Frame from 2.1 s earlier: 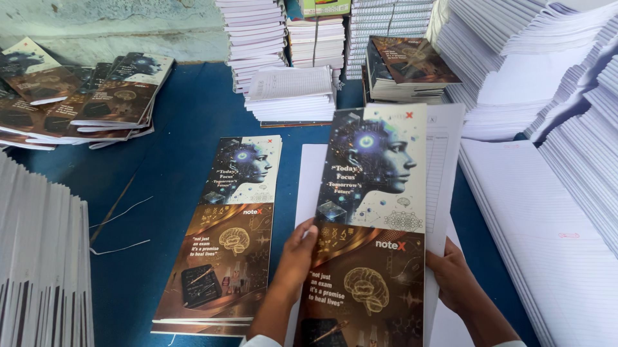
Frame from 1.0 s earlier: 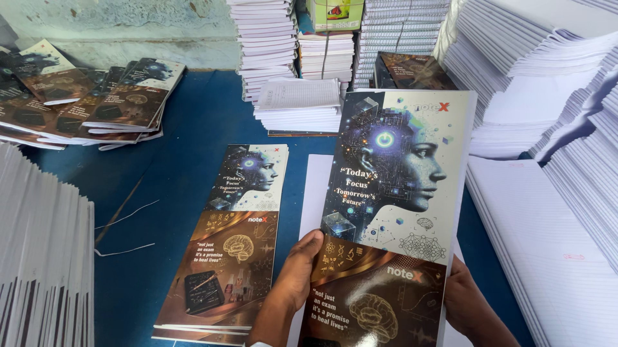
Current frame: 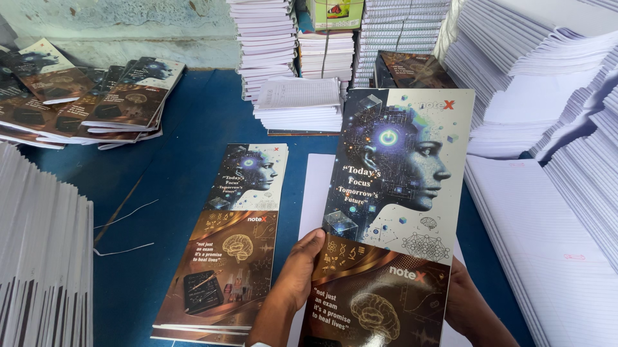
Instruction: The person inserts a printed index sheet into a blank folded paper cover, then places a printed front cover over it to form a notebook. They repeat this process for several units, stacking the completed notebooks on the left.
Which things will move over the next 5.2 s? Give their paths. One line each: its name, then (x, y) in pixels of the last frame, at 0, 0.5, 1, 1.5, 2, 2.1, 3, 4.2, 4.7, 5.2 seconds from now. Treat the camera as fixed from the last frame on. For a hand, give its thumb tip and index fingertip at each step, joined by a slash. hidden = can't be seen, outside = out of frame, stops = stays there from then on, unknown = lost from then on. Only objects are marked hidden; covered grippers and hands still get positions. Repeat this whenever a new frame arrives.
notebook with printed noteX cover: (389, 246) (394, 248) (392, 248) (385, 247) (387, 247) (391, 249) (407, 233) outside outside outside
left hand: (321, 228)/(337, 235) (329, 232)/(338, 235) (343, 244)/(348, 242) (340, 242)/(343, 244) (343, 244)/(348, 242) (346, 243)/(351, 239) (357, 296)/(354, 253) unknown
right hand: (422, 268)/(412, 259) (424, 272)/(414, 264) (425, 275)/(417, 262) (426, 257)/(427, 234) (425, 251)/(434, 231) (427, 251)/(427, 237) (461, 241)/(460, 218) outside unknown

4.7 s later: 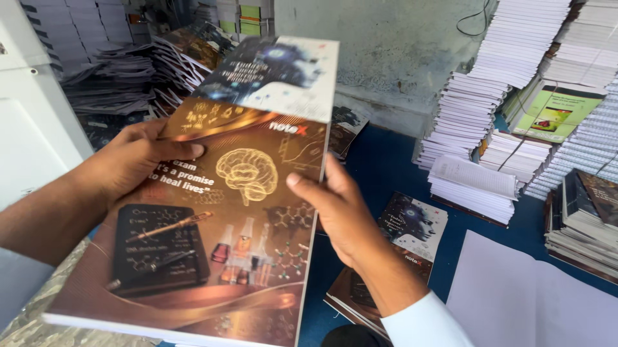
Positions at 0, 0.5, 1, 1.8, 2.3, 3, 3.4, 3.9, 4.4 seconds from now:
notebook with printed noteX cover: (232, 164) (218, 184) (223, 185) (225, 203) (232, 201) (242, 166) stops
left hand: (197, 151)/(204, 136) (190, 173)/(197, 168) (204, 175)/(197, 173) (189, 194)/(184, 173) (196, 194)/(177, 169) (355, 161)/(339, 121) (498, 226)/(479, 193) (563, 303)/(543, 277) (528, 339)/(507, 317)
right hand: (293, 180)/(294, 152) (276, 203)/(275, 197) (276, 206)/(281, 189) (272, 220)/(276, 190) (300, 213)/(318, 199) (463, 211)/(444, 210) (570, 254)/(536, 240) outside/(607, 328) outside

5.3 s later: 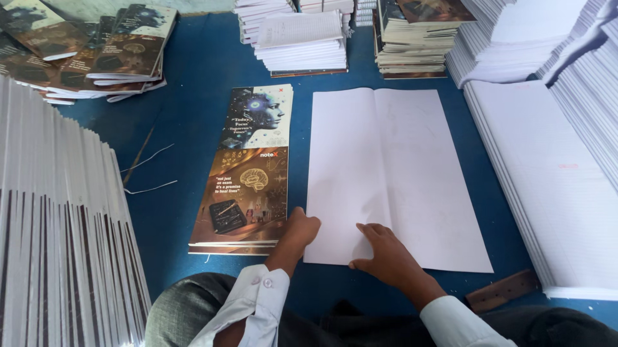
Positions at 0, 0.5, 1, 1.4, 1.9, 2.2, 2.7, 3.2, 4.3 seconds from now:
white folded index sheet: (388, 175) (386, 180) (385, 181) (385, 179) (389, 178) (391, 176) (391, 176) (394, 177) (408, 168)
left hand: (314, 223)/(302, 213) (317, 215)/(310, 216) (330, 213)/(332, 215) (338, 206)/(336, 212) (336, 205)/(334, 211) (325, 210)/(301, 197) (344, 210)/(337, 215) (343, 210)/(339, 214) (349, 182)/(333, 184)
right hand: (352, 268)/(361, 226) (351, 273)/(358, 231) (343, 260)/(350, 235) (347, 240)/(347, 232) (357, 231)/(357, 241) (361, 222)/(362, 233) (361, 214)/(352, 235) (358, 220)/(352, 229) (355, 230)/(351, 237)

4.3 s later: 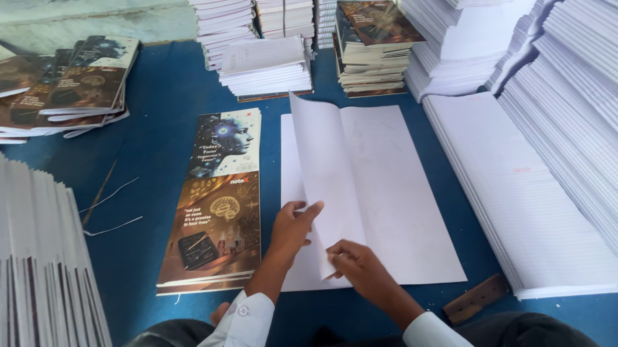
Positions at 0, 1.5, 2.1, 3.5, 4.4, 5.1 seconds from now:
white folded index sheet: (367, 193) (354, 206) (351, 203) (346, 200) (337, 201) (322, 190)
folded bundle of ruled pages: (507, 183) (507, 183) (513, 181) (496, 195) (482, 188) (371, 193)
left hand: (320, 205)/(305, 207) (290, 210)/(282, 199) (287, 211)/(280, 198) (284, 201)/(280, 181) (287, 202)/(279, 179) (302, 195)/(294, 173)
right hand: (330, 253)/(327, 260) (483, 217)/(495, 203) (488, 210)/(499, 202) (498, 208)/(557, 211) (518, 186)/(522, 176) (395, 193)/(400, 183)

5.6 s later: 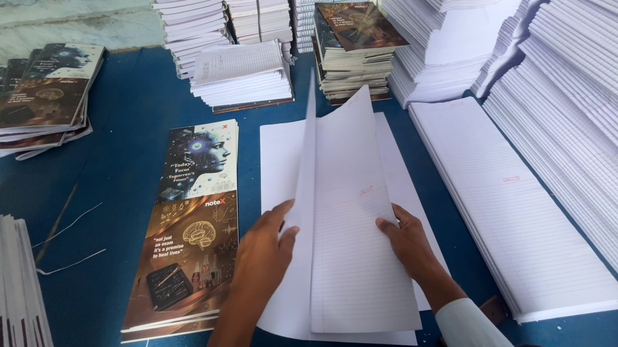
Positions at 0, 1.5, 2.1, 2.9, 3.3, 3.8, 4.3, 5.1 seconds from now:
white folded index sheet: (305, 212) (347, 217) (341, 194) (331, 187) (331, 188) (331, 188) (326, 187) (331, 192)
left hand: (295, 227)/(288, 199) (303, 236)/(292, 235) (287, 207)/(288, 199) (268, 190)/(284, 188) (267, 190)/(284, 187) (266, 190)/(284, 189) (275, 190)/(285, 191) (297, 191)/(306, 187)
right hand: (379, 221)/(384, 208) (368, 217)/(365, 214) (373, 208)/(365, 200) (376, 212)/(366, 204) (376, 214)/(368, 205) (375, 215)/(365, 205) (366, 223)/(357, 222) (360, 193)/(371, 196)

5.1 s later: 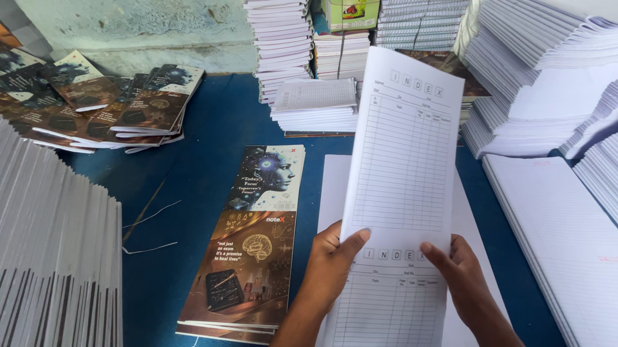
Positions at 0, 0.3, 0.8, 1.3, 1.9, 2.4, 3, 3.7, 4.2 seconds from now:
white folded index sheet: (396, 236) (402, 237) (410, 243) (411, 242) (406, 247) (409, 251) (414, 252) (465, 247) (501, 243)
printed noteX cover: (250, 228) (250, 228) (250, 228) (250, 228) (250, 228) (254, 228) (266, 222) (333, 234) (336, 238)
left hand: (367, 232)/(374, 229) (373, 234)/(380, 230) (365, 234)/(371, 231) (359, 239)/(364, 232) (321, 244)/(316, 251) (293, 277)/(269, 259) (290, 244)/(286, 250) (352, 274)/(344, 275) (356, 277)/(350, 280)
right hand: (426, 243)/(434, 246) (428, 246)/(431, 241) (438, 249)/(433, 242) (433, 253)/(435, 248) (435, 255)/(430, 251) (435, 258)/(431, 254) (436, 257)/(434, 253) (497, 258)/(494, 251) (534, 256)/(539, 247)

